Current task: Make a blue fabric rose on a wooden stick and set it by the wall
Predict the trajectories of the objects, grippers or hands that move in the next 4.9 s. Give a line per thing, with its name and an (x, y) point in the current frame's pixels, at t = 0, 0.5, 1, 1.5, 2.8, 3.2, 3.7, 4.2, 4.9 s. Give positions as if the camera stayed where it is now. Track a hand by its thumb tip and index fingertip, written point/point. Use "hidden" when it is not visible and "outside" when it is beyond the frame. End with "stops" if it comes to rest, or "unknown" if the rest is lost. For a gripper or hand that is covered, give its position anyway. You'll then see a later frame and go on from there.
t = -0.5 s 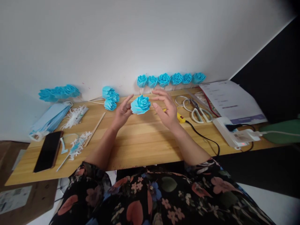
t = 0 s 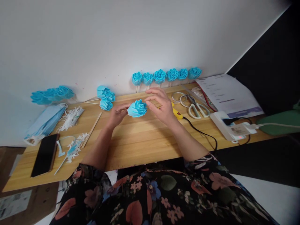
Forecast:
blue fabric rose on wooden stick: (137, 109) (138, 111) (138, 112) (137, 110) (139, 114) (144, 108) (139, 102) (141, 108) (141, 107)
left hand: (132, 110)/(133, 107) (133, 110)/(134, 102) (133, 111)/(135, 110) (131, 111)/(133, 108) (138, 116)/(137, 116) (138, 114)/(137, 110) (134, 108)/(133, 110) (139, 114)/(138, 112) (137, 111)/(137, 112)
right hand: (147, 101)/(144, 102) (144, 104)/(141, 105) (145, 106)/(143, 107) (148, 101)/(143, 96) (137, 134)/(132, 96) (136, 116)/(137, 100) (137, 119)/(143, 86) (133, 118)/(136, 100) (135, 122)/(140, 88)

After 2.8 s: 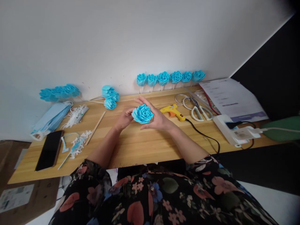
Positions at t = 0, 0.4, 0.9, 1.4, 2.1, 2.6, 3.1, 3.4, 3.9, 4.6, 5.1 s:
blue fabric rose on wooden stick: (142, 114) (147, 108) (143, 102) (145, 108) (145, 107) (141, 104) (138, 100) (139, 102) stops
yellow hot glue gun: (172, 112) (172, 112) (172, 112) (172, 112) (172, 112) (172, 112) (170, 110) (167, 119) (187, 115) stops
white tape roll: (189, 103) (189, 103) (189, 103) (189, 103) (189, 103) (189, 103) (189, 103) (189, 103) (189, 103) (186, 100) (185, 90)
left hand: (141, 115)/(141, 116) (141, 113)/(140, 110) (138, 108)/(137, 109) (142, 114)/(141, 112) (141, 111)/(140, 112) (138, 109)/(137, 107) (135, 107)/(134, 107) (136, 108)/(134, 108) stops
right hand: (140, 133)/(136, 95) (140, 115)/(141, 101) (141, 118)/(148, 87) (137, 118)/(140, 100) (139, 121)/(145, 88) (137, 117)/(140, 92) (177, 118)/(174, 110) (167, 130)/(166, 121) (185, 124)/(188, 116) (185, 104)/(186, 105) (188, 94)/(187, 94)

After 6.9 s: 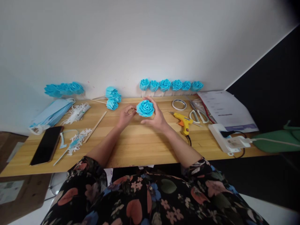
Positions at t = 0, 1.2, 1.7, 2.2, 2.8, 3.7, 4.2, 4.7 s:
blue fabric rose on wooden stick: (145, 109) (105, 87) (109, 97) (109, 99) (110, 98) (105, 107) (105, 98) (111, 99)
left hand: (137, 110)/(137, 110) (94, 90)/(94, 90) (97, 99)/(98, 99) (100, 101)/(101, 102) (100, 100)/(101, 102) (101, 105)/(102, 103) (96, 101)/(97, 101) (101, 101)/(102, 102)
right hand: (139, 123)/(144, 98) (138, 120)/(136, 109) (136, 120)/(134, 115) stops

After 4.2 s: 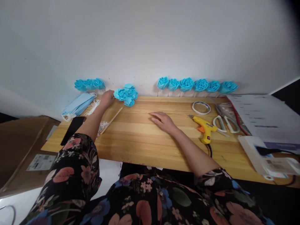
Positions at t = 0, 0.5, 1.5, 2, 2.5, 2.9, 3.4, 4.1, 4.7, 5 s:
blue fabric rose on wooden stick: (122, 94) (127, 96) (128, 94) (128, 96) (126, 98) (128, 92) (129, 95) (129, 95) (128, 100) (127, 100)
left hand: (114, 96)/(115, 97) (119, 97)/(119, 98) (119, 95)/(119, 95) (119, 97)/(119, 97) (119, 98)/(120, 96) (118, 95)/(118, 97) (119, 96)/(119, 97) (120, 96)/(119, 98) (121, 97)/(122, 98) (118, 96)/(121, 98)
right hand: (151, 119)/(149, 115) (151, 118)/(149, 115) (131, 103)/(138, 91) (132, 104)/(136, 91) (137, 105)/(139, 95) (136, 105)/(137, 97) (138, 107)/(137, 99) (141, 99)/(139, 92) (130, 91)/(131, 92) (133, 88)/(132, 90)

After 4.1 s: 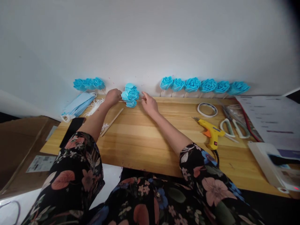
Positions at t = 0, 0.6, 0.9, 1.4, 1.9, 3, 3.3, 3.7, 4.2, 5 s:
blue fabric rose on wooden stick: (130, 95) (129, 100) (128, 100) (127, 101) (140, 115) (153, 120) (151, 119) (151, 120) (150, 121) (151, 122)
left hand: (121, 96)/(120, 98) (122, 97)/(123, 99) (119, 97)/(122, 98) (120, 95)/(121, 97) (130, 113)/(129, 114) (142, 119)/(142, 119) (141, 119)/(142, 120) (141, 119)/(142, 118) (141, 120)/(142, 119) (139, 113)/(141, 106)
right hand: (143, 100)/(140, 92) (132, 91)/(132, 92) (134, 89)/(133, 90) (134, 90)/(133, 92) (146, 94)/(141, 95) (218, 118)/(214, 113) (224, 119)/(222, 114) (216, 119)/(215, 111) (214, 116)/(214, 111) (214, 105)/(209, 108)

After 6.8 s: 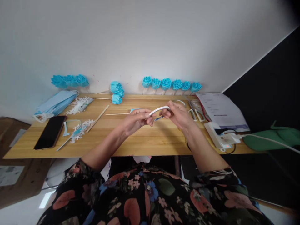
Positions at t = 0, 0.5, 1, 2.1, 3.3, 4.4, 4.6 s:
white tape roll: (159, 113) (155, 107) (150, 102) (148, 105) (156, 108) (185, 101) (185, 101)
white-handled scissors: (195, 113) (195, 113) (195, 113) (169, 121) (168, 126) (204, 118) (193, 120)
left hand: (152, 115)/(154, 117) (148, 106)/(151, 112) (144, 95)/(149, 106) (141, 99)/(151, 111) (151, 114)/(155, 116) (184, 102)/(182, 106) (177, 108)/(173, 111)
right hand: (169, 102)/(168, 113) (191, 94)/(186, 94) (192, 112)/(197, 110) (177, 125)/(158, 126) (166, 132)/(156, 130) (197, 124)/(191, 119) (186, 128)/(181, 120)

